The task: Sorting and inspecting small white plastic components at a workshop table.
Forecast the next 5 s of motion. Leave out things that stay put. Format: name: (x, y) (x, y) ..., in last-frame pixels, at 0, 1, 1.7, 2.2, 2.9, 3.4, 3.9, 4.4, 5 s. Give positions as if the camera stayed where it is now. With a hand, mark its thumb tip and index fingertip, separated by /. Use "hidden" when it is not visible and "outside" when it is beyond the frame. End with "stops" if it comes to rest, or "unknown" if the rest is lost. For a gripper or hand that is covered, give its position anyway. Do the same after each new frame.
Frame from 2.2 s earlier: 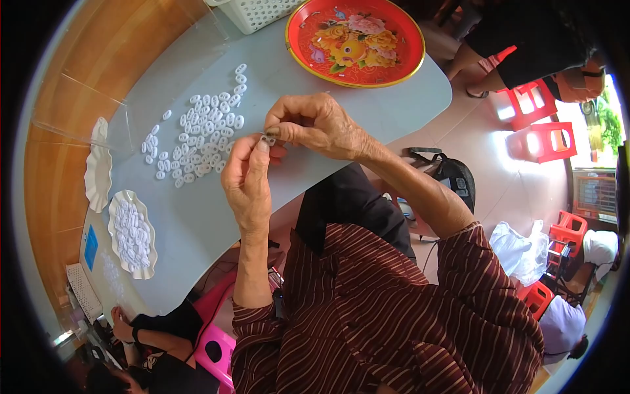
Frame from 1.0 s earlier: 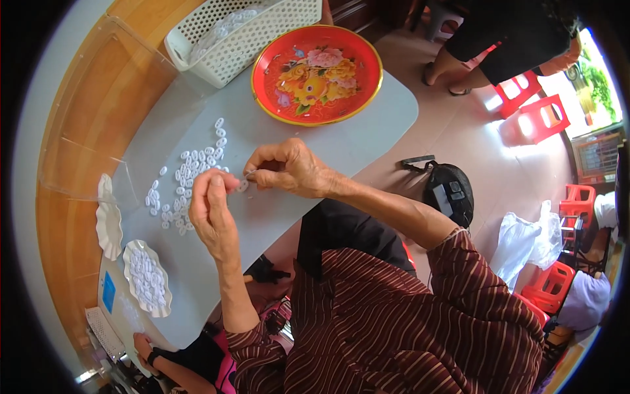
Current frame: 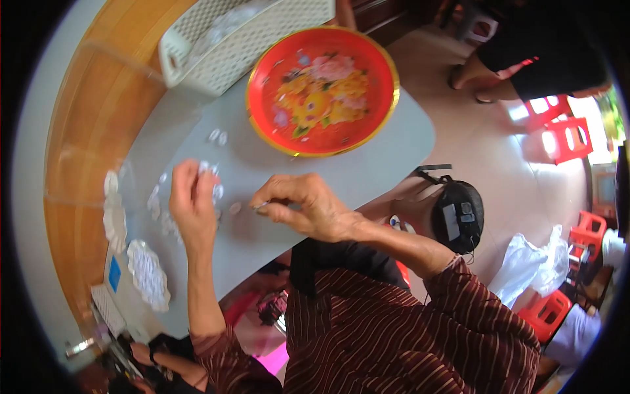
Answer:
white oval plastic piece: (259, 206) (268, 192) (268, 195) (266, 197) (266, 193) (266, 196) (265, 194) (264, 197) (265, 202)
left hand: (208, 173)/(205, 167) (244, 199)/(247, 186) (246, 198)/(250, 188) (252, 205)/(251, 191) (240, 196)/(239, 183) (245, 195)/(247, 184) (245, 200)/(257, 192) (247, 195)/(258, 196) (249, 193)/(253, 204)
right hand: (269, 210)/(261, 203) (271, 199)/(261, 194) (268, 200)/(259, 179) (268, 204)/(256, 188) (272, 199)/(261, 181) (271, 202)/(260, 181) (272, 196)/(263, 176) (270, 200)/(262, 182) (264, 212)/(258, 189)

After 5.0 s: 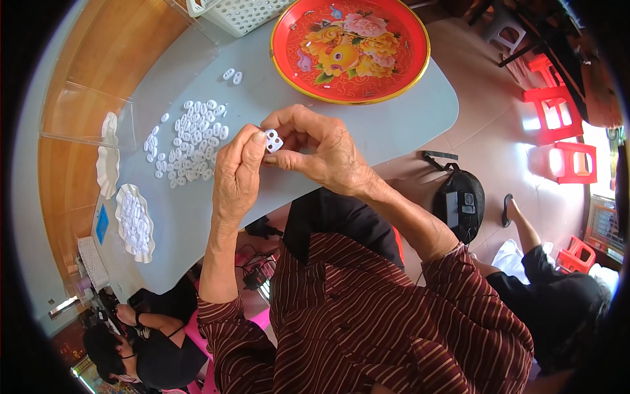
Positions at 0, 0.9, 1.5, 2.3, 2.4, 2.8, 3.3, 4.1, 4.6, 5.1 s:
white oval plastic piece: (276, 144) (269, 159) (273, 153) hidden hidden hidden hidden hidden hidden hidden
white oval plastic piece: (271, 137) (267, 157) (272, 148) hidden hidden hidden hidden hidden hidden hidden
left hand: (261, 130)/(261, 146) (256, 148)/(269, 144) (260, 147)/(268, 158) (237, 186)/(242, 184) (242, 186)/(245, 185) (247, 187)/(249, 184) (242, 187)/(245, 183) (250, 187)/(250, 181) (252, 186)/(250, 180) (240, 185)/(245, 183)
right hand: (273, 155)/(271, 129) (272, 169)/(282, 152) (275, 152)/(274, 145) (194, 55)/(194, 53) (174, 104)/(167, 102) (175, 146)/(170, 144) (210, 145)/(204, 141) (186, 145)/(185, 145) (192, 144)/(190, 140) (207, 120)/(209, 121)

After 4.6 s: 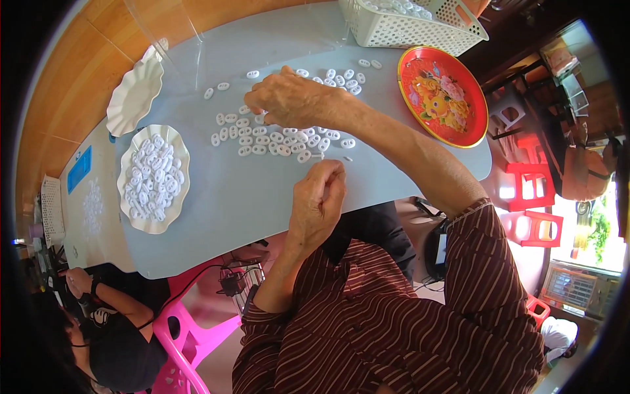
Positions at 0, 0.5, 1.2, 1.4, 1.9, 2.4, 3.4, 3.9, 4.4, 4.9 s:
white oval plastic piece: hidden hidden (319, 142) (330, 144) (359, 144) (368, 160) (356, 155) (360, 158) stops
left hand: (340, 181)/(340, 174) (335, 175)/(337, 175) (319, 148)/(321, 153) (327, 149)/(328, 152) (357, 147)/(357, 157) (366, 160)/(363, 167) (355, 156)/(355, 166) (358, 159)/(355, 168) stops
right hand: (268, 116)/(268, 112) (310, 101)/(307, 103) (333, 144)/(325, 143) (341, 140)/(334, 139) (373, 132)/(369, 128) (439, 83)/(435, 80) (364, 145)/(360, 140) (367, 153)/(363, 141) (364, 152)/(361, 153) (364, 153)/(360, 155)

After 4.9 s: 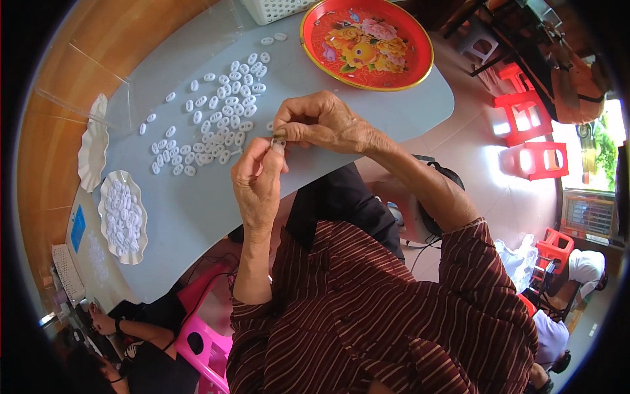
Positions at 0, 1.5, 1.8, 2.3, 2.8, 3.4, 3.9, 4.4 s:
white oval plastic piece: (279, 142) (282, 125) (282, 126) (282, 125) (282, 121) (285, 118) (286, 120) (285, 115)
white oval plastic piece: hidden hidden hidden hidden hidden (254, 112) (270, 111) (279, 111)
left hand: (279, 143)/(282, 152) (212, 104)/(209, 100) (203, 103)/(200, 100) (193, 101)/(194, 100) (201, 92)/(204, 82) (247, 112)/(256, 108) (264, 107)/(271, 109) (269, 99)/(272, 107)
right hand: (278, 134)/(280, 136) (283, 131)/(281, 128) (281, 131)/(279, 129) (284, 131)/(281, 128) (283, 127)/(280, 125) (288, 123)/(284, 120) (290, 123)/(285, 103) (290, 121)/(286, 100)

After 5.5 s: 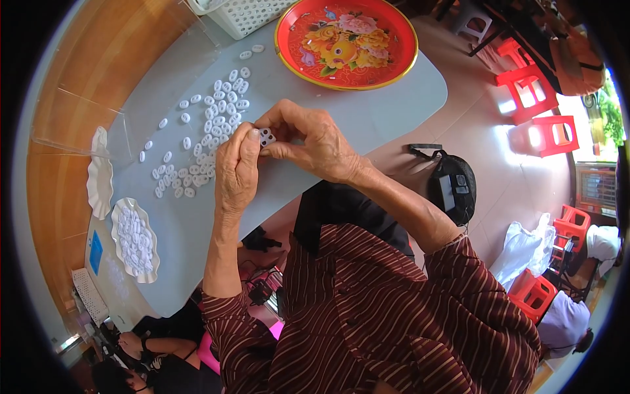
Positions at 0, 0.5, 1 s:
right hand: (265, 154)/(262, 126) (265, 160)/(270, 140) (269, 142)/(268, 132)

